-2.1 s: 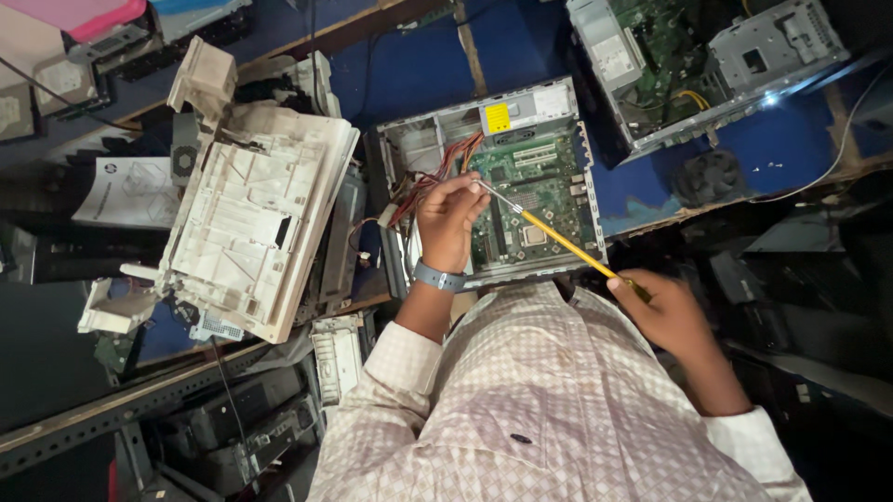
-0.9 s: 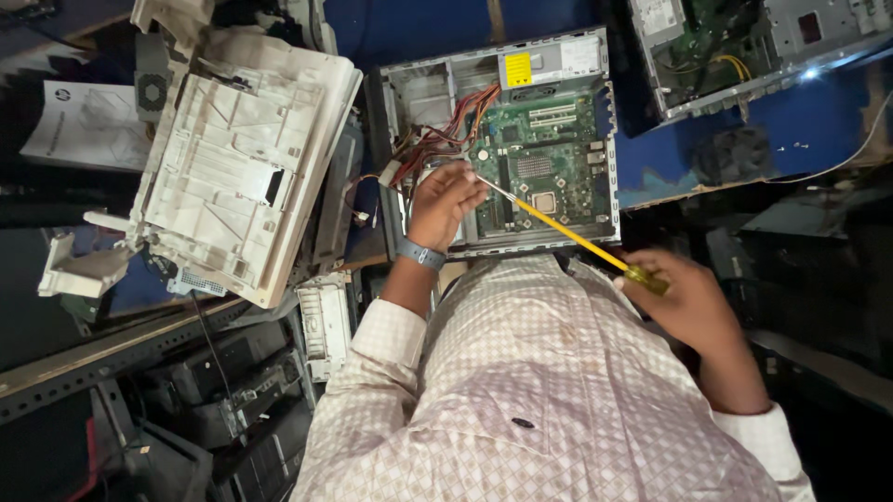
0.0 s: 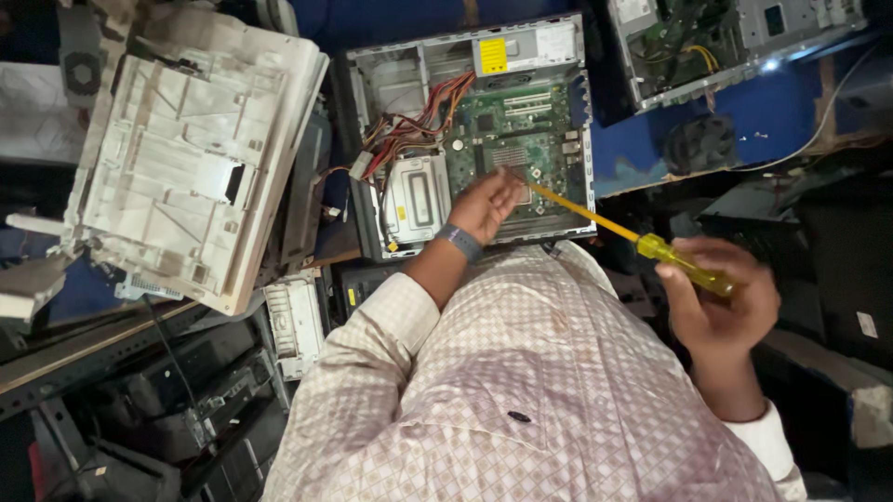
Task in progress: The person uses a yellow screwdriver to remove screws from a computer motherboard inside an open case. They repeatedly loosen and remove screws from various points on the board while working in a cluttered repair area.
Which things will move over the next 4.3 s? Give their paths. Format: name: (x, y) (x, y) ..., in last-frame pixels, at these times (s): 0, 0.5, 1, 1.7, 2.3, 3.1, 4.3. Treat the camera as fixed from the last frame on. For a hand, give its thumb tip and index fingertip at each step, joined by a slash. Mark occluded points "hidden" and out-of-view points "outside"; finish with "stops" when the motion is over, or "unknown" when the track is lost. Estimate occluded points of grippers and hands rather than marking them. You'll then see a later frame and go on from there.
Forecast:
left hand: (499, 173)/(507, 174) (544, 208)/(551, 208) (586, 223)/(605, 219) (585, 225)/(599, 223) (582, 222)/(595, 220) stops
right hand: (660, 265)/(701, 256) (637, 264)/(659, 233) (629, 243)/(648, 207) (630, 234)/(652, 197) (623, 233)/(642, 196) (624, 232)/(643, 195) (608, 245)/(633, 227)

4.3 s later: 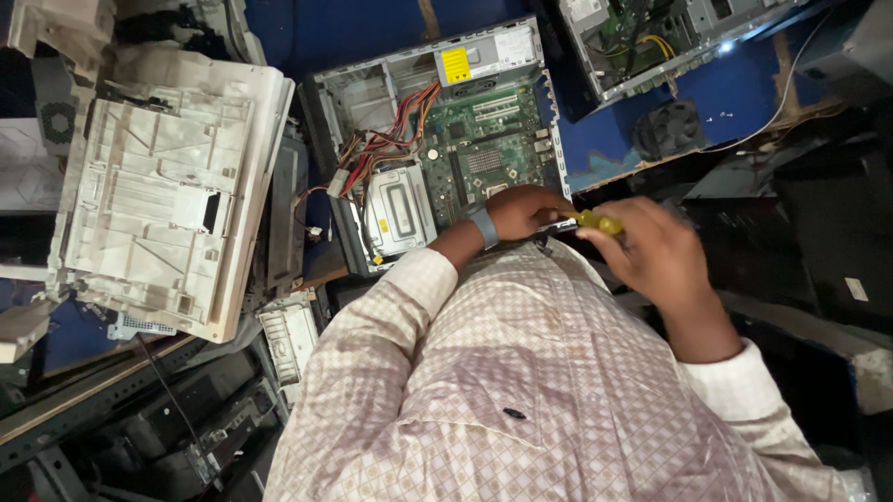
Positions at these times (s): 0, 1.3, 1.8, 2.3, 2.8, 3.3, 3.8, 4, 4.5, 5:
right hand: (580, 234)/(602, 215) (592, 229)/(596, 203) (587, 236)/(587, 208) (570, 229)/(606, 212) (568, 207)/(607, 207) (565, 213)/(602, 209) (571, 220)/(590, 193) (568, 212)/(596, 193) (575, 226)/(605, 210) (589, 228)/(590, 197)

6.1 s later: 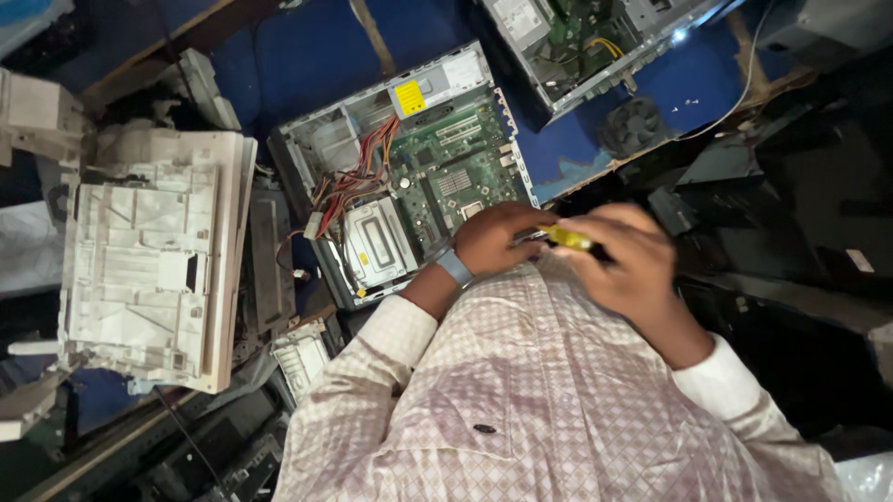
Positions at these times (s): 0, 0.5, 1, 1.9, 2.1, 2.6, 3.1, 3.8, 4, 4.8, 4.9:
yellow screwdriver: (562, 237) (590, 245) (738, 117) (710, 93) (721, 126) (616, 211) (527, 261) (489, 255) (482, 264) (486, 254) (479, 247)
small silver screw: hidden hidden hidden hidden hidden hidden (481, 278) (388, 232) (393, 230) (384, 229) (385, 220)
left hand: (538, 247)/(552, 223) (547, 232)/(553, 223) (570, 206)/(582, 190) (552, 250)/(562, 235) (543, 254)/(552, 237) (519, 245)/(529, 231) (472, 278)/(483, 274) (380, 237)/(383, 226) (383, 234)/(387, 224) (380, 232)/(383, 219) (378, 224)/(378, 208)
right hand: (559, 245)/(569, 220) (608, 283)/(605, 256) (690, 143)/(698, 143) (678, 124)/(682, 122) (681, 146)/(685, 144) (553, 224)/(555, 220) (487, 279)/(485, 269) (523, 288)/(511, 262) (512, 290)/(500, 268) (522, 271)/(505, 261) (511, 267)/(499, 263)

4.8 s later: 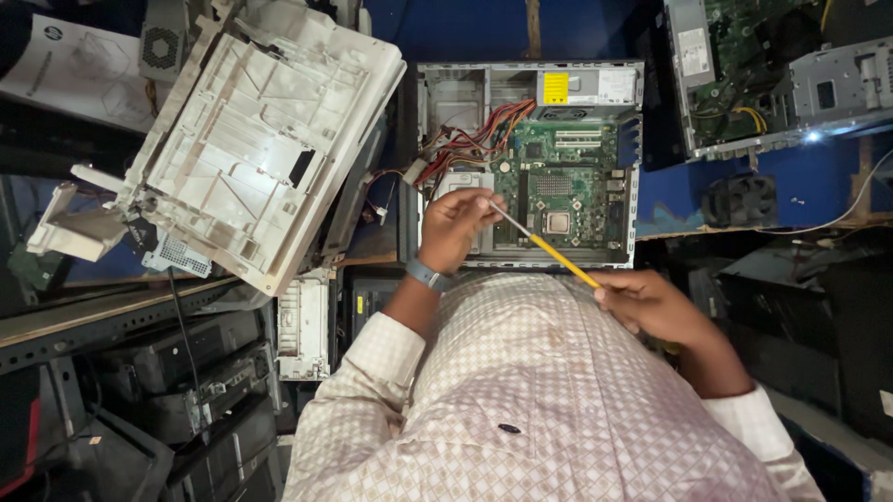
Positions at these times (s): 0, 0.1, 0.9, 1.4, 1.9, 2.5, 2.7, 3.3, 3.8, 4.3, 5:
yellow screwdriver: (569, 265) (567, 256) (559, 226) (578, 230) (610, 249) (583, 254) (543, 246) (509, 237) (507, 237) (507, 237) (494, 257)
small silver screw: (488, 201) (492, 193) (463, 163) (460, 174) hidden hidden hidden hidden hidden hidden hidden
left hand: (484, 202)/(492, 191) (485, 193)/(489, 179) (450, 165)/(455, 157) (443, 176)/(451, 167) (498, 212)/(503, 208) (508, 257)/(518, 234) (515, 252)/(525, 232) (494, 248)/(499, 231) (493, 249)/(497, 231) (494, 248)/(497, 231) (493, 259)/(491, 245)
right hand: (601, 295)/(584, 280) (594, 287)/(578, 279) (610, 275)/(606, 242) (630, 270)/(637, 240) (643, 291)/(677, 264) (582, 282)/(590, 242) (544, 271)/(537, 232) (505, 262)/(494, 222) (505, 260)/(492, 222) (504, 261)/(490, 222) (482, 281)/(484, 253)

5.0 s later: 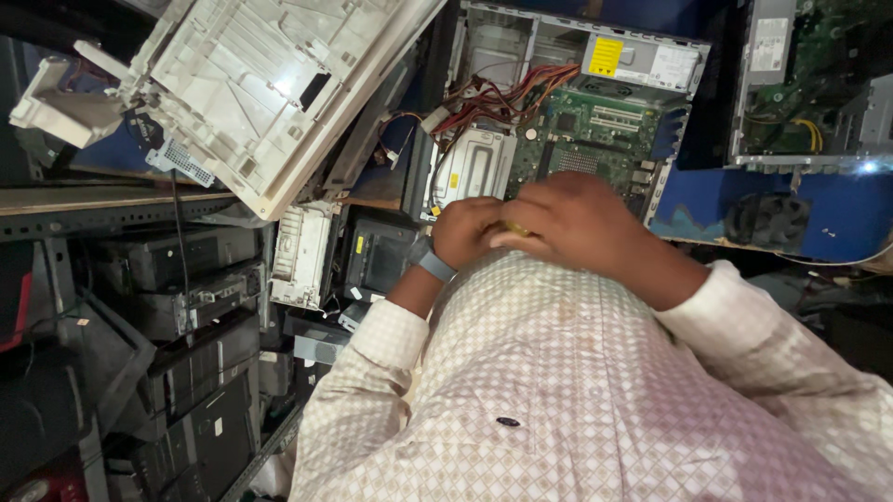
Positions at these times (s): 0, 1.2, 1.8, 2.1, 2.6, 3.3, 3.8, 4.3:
right hand: (498, 248)/(506, 220) (481, 237)/(514, 215) (478, 237)/(496, 226) (479, 251)/(495, 225) (490, 264)/(473, 231) (485, 238)/(516, 221) (497, 237)/(515, 209) (499, 244)/(489, 210)

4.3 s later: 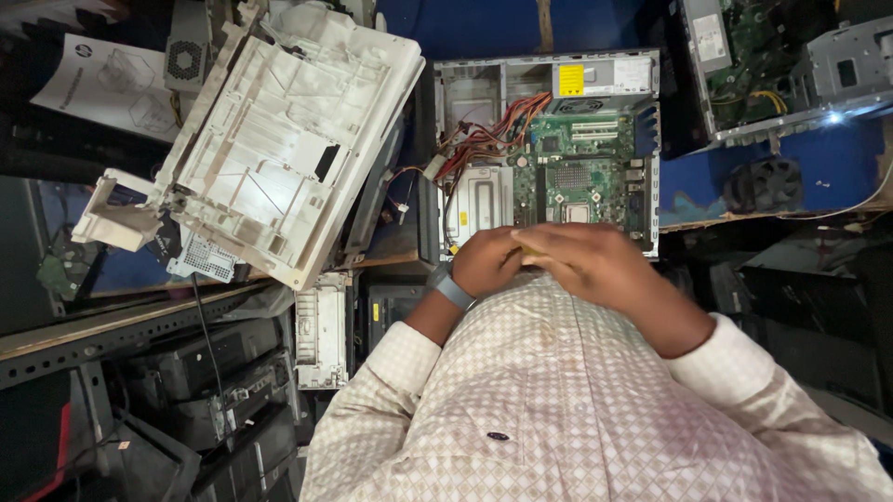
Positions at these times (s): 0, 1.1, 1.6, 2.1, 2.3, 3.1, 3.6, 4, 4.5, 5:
yellow screwdriver: (527, 251) (573, 129) (551, 133) (554, 132) (553, 132) (558, 132) (558, 128) (552, 120) (550, 144) (552, 137)
left hand: (529, 253)/(536, 242) (535, 193)/(537, 160) (537, 206)/(530, 178) (539, 203)/(533, 176) (540, 204)/(532, 180) (540, 201)/(536, 182) (539, 206)/(532, 189) (534, 192)/(530, 179) (539, 208)/(534, 199) (539, 205)/(533, 193)
right hand: (534, 264)/(519, 236) (641, 187)/(648, 172) (612, 213)/(619, 211) (613, 212)/(621, 215) (614, 212)/(621, 216) (613, 215)/(620, 214) (619, 218)/(629, 221) (609, 208)/(621, 210) (613, 217)/(623, 218) (610, 215)/(621, 214)

